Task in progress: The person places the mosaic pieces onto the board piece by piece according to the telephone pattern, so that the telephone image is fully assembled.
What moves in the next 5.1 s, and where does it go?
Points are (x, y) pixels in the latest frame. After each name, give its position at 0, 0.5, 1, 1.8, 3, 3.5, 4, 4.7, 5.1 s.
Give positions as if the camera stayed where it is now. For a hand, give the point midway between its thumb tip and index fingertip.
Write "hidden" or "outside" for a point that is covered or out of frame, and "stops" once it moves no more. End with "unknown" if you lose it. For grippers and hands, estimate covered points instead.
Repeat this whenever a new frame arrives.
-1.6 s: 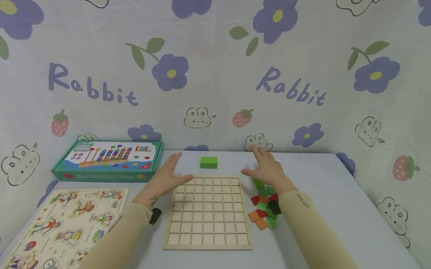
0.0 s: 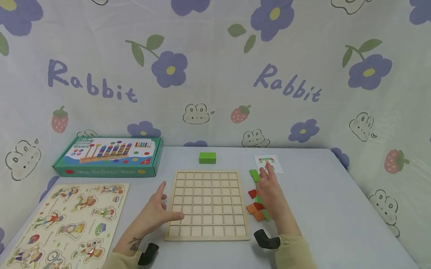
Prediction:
lime green square tile: hidden (270, 206) (270, 206) (270, 205) (228, 190) stops
left hand: (182, 190) (182, 205) (183, 211) (180, 214) stops
right hand: (262, 166) (279, 168) (273, 194) (271, 201) (231, 182) (229, 184) (231, 185) (268, 173) (275, 182)

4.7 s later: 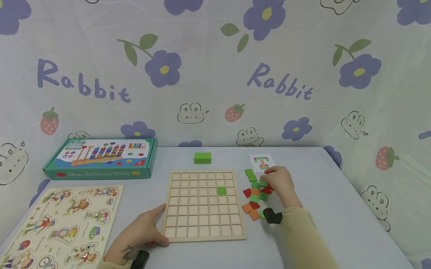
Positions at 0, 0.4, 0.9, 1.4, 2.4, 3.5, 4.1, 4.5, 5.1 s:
red quarter-circle tile: (271, 185) (271, 185) (270, 185) (270, 183) (221, 181) stops
right hand: (263, 171) (270, 180) (269, 183) (268, 182) (225, 176) (225, 178) (225, 178) (227, 173) (260, 171)

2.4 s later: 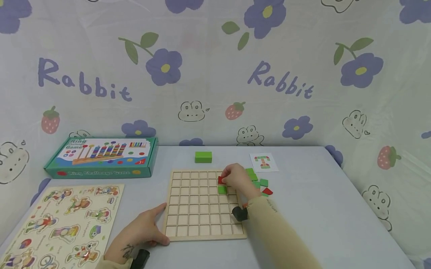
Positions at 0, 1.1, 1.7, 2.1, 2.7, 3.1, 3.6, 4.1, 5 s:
green square tile: (264, 182) (264, 182) (264, 182) (264, 182) (264, 182) (264, 182) (265, 180) (225, 172) (212, 182)
right hand: (226, 175) (226, 177) (225, 177) (228, 172) (261, 170) (263, 177) (264, 176) (228, 168) (216, 177)

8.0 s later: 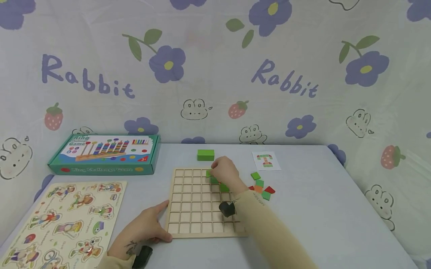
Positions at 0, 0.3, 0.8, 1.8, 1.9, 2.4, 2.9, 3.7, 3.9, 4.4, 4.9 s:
pale green square tile: hidden (267, 211) (267, 211) (267, 211) (267, 211) (267, 211) (266, 210) (260, 205) (245, 190) (205, 176) (199, 180)
right hand: (215, 167) (212, 172) (211, 173) (225, 168) (232, 168) (265, 192) (266, 202) (262, 198) (248, 185) (211, 169) (204, 171)

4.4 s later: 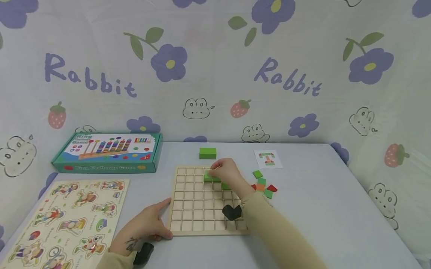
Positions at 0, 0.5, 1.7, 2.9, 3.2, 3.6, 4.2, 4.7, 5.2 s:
pale green square tile: (207, 174) (202, 178) stops
red quarter-circle tile: (272, 188) (272, 188) (272, 188) (272, 188) (271, 187) (271, 187) (254, 171) (202, 166) (191, 174)
right hand: (213, 168) (206, 170) (208, 171) (269, 178) (270, 181) (272, 184) (253, 164) (208, 162) (196, 170)

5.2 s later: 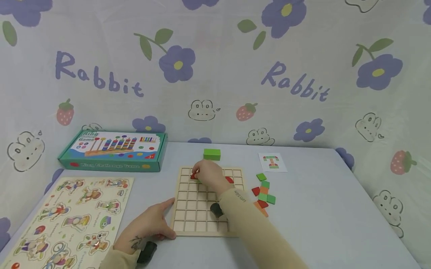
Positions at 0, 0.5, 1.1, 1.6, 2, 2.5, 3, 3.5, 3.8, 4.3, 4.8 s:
green square tile: (271, 199) (271, 199) (271, 199) (271, 199) (271, 199) (271, 199) (271, 199) (274, 201) (266, 185) (215, 173) (195, 187)
right hand: (199, 171) (199, 173) (200, 174) (204, 171) (232, 163) (271, 178) (271, 194) (274, 197) (266, 183) (219, 169) (201, 176)

